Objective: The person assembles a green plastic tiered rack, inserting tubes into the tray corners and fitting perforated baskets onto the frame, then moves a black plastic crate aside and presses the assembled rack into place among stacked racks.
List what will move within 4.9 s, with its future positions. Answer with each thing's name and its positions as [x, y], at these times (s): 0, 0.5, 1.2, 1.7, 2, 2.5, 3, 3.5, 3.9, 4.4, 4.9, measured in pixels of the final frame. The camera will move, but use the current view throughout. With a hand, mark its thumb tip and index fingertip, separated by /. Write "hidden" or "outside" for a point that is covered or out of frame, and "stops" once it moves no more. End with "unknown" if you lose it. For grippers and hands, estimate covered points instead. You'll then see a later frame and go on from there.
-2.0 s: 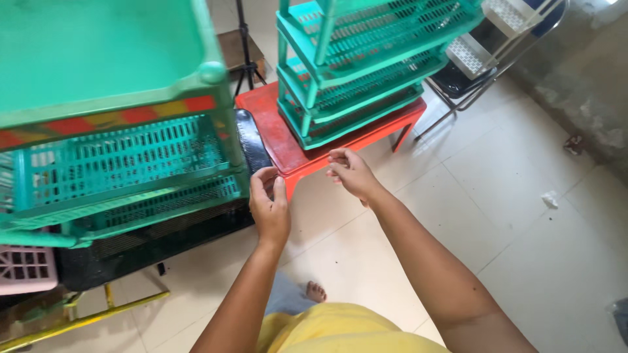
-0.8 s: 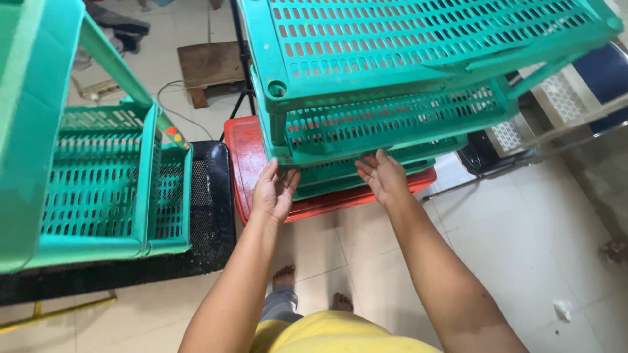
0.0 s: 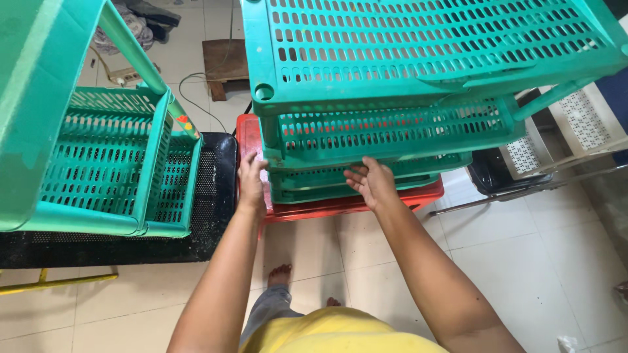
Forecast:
green tiered rack with perforated top: [402, 98] [397, 95] [384, 102] [373, 137] stops
white perforated tiered rack: [574, 123] [574, 123] [574, 123] [574, 123] [574, 123] [574, 123] [574, 123] [574, 123] [574, 123] [574, 123] [545, 60]
folding chair with black seat and blue back: [530, 167] [530, 167] [530, 167] [530, 167] [530, 167] [530, 167] [530, 167] [530, 167] [530, 167] [544, 135] [549, 132]
left hand: [260, 158]/[260, 151] [257, 133]/[274, 127] [235, 148]/[252, 138] [313, 192]/[318, 196] [417, 184]/[422, 190] [526, 174]/[532, 179] [559, 142]/[559, 146] [591, 138]/[566, 137] [601, 121]/[577, 122] [603, 117]/[585, 122] [598, 121]/[587, 125]
right hand: [366, 158]/[360, 160] [364, 158]/[362, 162] [354, 162]/[352, 165] [410, 172]/[405, 171] [514, 194]/[509, 193] [607, 199]/[602, 201] [620, 159]/[612, 160] [626, 134]/[624, 134] outside [626, 131]/outside [619, 134]/[620, 131]

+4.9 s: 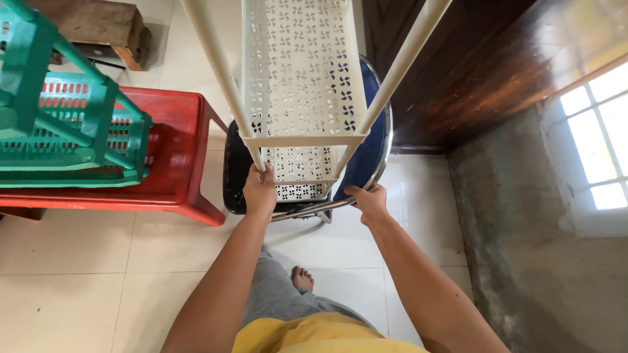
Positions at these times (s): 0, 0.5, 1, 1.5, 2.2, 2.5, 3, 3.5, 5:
white perforated tiered rack: [304, 78] [294, 83] [313, 92] [296, 86] [286, 71] [293, 70] [277, 75] [265, 71] [286, 66]
left hand: [269, 164]/[271, 166] [266, 168]/[268, 171] [279, 170]/[277, 169] [294, 172]/[289, 174] [319, 171]/[312, 172] [323, 169]/[323, 161] [196, 98]/[171, 80] [182, 106]/[175, 100] [195, 118]/[194, 107]
right hand: [346, 189]/[352, 186] [343, 189]/[350, 186] [354, 176]/[377, 170] [346, 132]/[348, 131] [339, 137]/[351, 114] [323, 153]/[326, 148] [324, 150]/[325, 148] [327, 124]/[330, 119] [337, 127]/[344, 119]

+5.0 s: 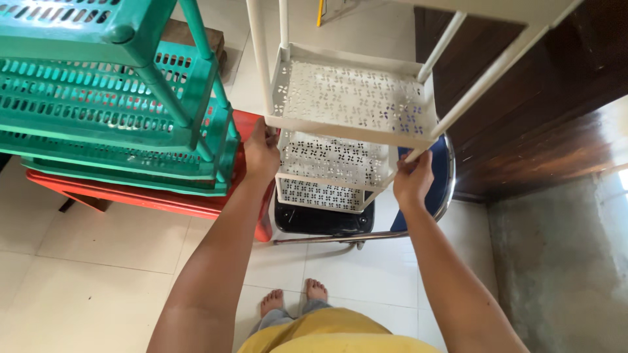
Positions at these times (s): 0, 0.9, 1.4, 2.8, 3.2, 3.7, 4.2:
white perforated tiered rack: [351, 100] [345, 94] [230, 176] stops
left hand: [270, 138]/[271, 128] [280, 135]/[258, 111] [273, 153]/[254, 128] outside outside outside outside
right hand: [403, 161]/[411, 154] [364, 191]/[374, 183] [327, 180]/[328, 174] outside outside outside outside

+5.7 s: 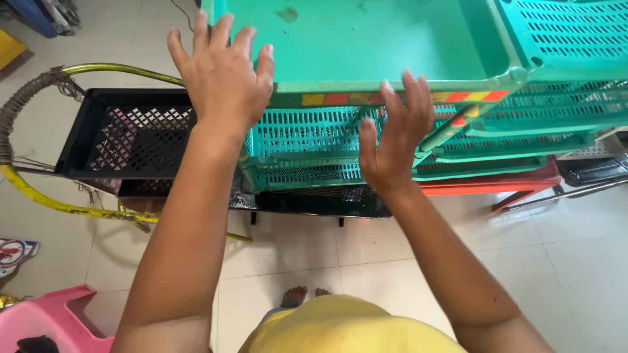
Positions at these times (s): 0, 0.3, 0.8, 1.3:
left hand: [264, 46]/[248, 26] [267, 46]/[253, 37] [265, 55]/[253, 45] [260, 59]/[251, 59]
right hand: [368, 124]/[383, 96] [365, 99]/[382, 61] [367, 112]/[375, 68] [371, 117]/[376, 68]

